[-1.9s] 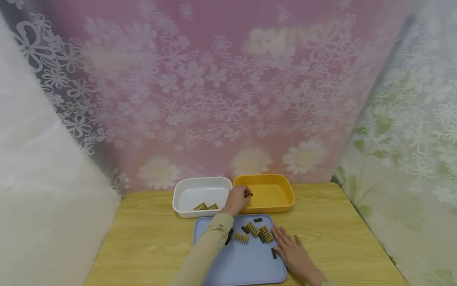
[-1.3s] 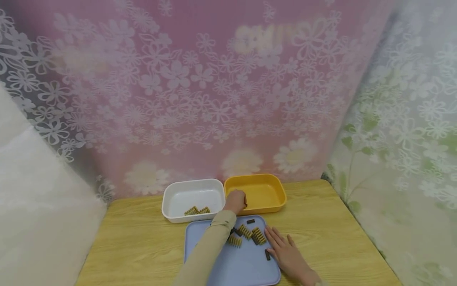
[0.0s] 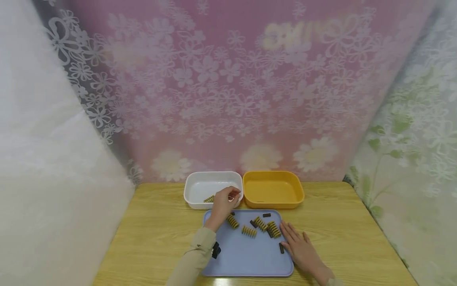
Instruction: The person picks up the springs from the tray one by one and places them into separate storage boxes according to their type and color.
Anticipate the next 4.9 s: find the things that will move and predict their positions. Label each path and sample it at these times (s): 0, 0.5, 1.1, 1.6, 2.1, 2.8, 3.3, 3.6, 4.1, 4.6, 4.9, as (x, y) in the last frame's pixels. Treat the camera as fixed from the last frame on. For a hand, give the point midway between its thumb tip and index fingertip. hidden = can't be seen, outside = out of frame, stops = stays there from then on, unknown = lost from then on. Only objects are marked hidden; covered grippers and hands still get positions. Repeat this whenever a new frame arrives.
large yellow spring: (232, 222) (232, 222) (233, 223) (229, 224) (230, 227) (225, 221) (219, 212) (209, 197) (203, 190) (204, 194) (203, 195)
left hand: (245, 193) (239, 208) (240, 221) (239, 225) (240, 227) (235, 221) (230, 212) (220, 196) (211, 190) (210, 193) (215, 189)

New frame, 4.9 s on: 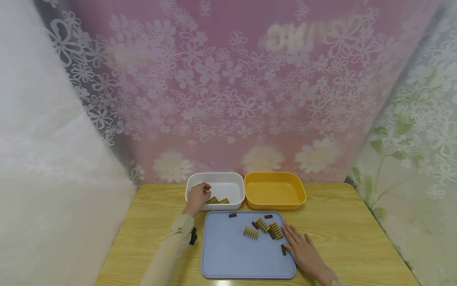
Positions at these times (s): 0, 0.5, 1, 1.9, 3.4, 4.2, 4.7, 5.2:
small dark brown spring: (233, 215) (233, 215) (233, 215) (233, 220) (254, 194) (263, 197) (261, 199) hidden
left hand: (216, 190) (229, 204) (236, 213) (242, 221) (262, 195) (267, 196) (269, 186) (256, 194)

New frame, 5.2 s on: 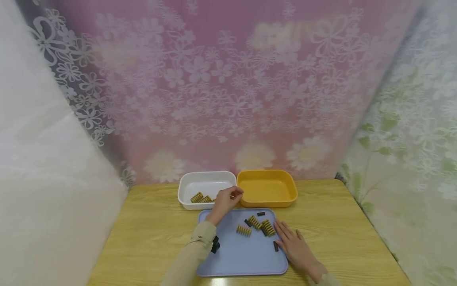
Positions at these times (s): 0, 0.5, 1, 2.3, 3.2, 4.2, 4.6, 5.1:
large yellow spring: (243, 230) (243, 230) (243, 229) (231, 220) (221, 190) (222, 194) stops
left hand: (248, 194) (249, 213) (254, 229) (242, 221) (229, 189) (229, 183) (227, 188) (234, 201)

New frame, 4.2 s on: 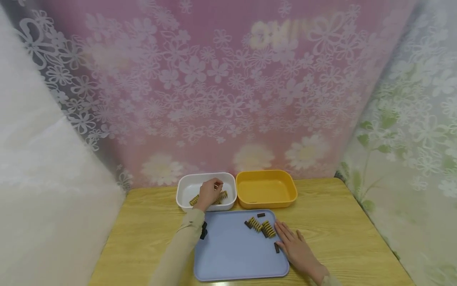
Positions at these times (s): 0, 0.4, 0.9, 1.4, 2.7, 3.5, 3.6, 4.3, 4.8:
small dark brown spring: (248, 224) (248, 224) (248, 224) (248, 224) (245, 225) (247, 205) (248, 201) (254, 194) (254, 198)
left hand: (228, 185) (226, 190) (234, 202) (249, 214) (253, 226) (255, 206) (256, 201) (262, 196) (260, 196)

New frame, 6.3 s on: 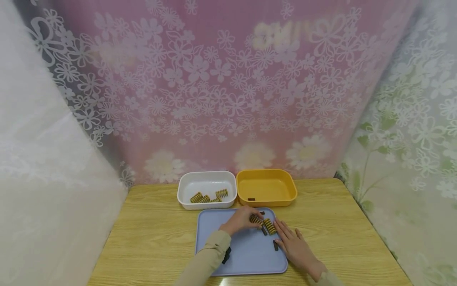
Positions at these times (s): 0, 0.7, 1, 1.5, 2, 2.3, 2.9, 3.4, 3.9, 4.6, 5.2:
large yellow spring: (256, 220) (250, 223) (248, 221) (241, 217) (228, 206) (213, 194) (196, 187) (196, 191) stops
left hand: (267, 223) (260, 225) (258, 224) (251, 219) (238, 206) (223, 194) (203, 186) (203, 189) (218, 184) (244, 207) (265, 220)

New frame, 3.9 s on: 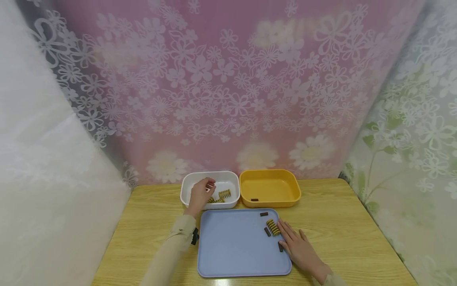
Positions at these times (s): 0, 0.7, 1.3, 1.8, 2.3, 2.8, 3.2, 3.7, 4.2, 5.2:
small dark brown spring: (267, 231) (267, 231) (267, 231) (267, 230) (265, 229) (261, 218) (257, 201) (256, 190) (260, 196) (259, 197)
left hand: (221, 184) (247, 207) (268, 221) (273, 229) (271, 229) (267, 218) (264, 202) (263, 191) (267, 198) (269, 195)

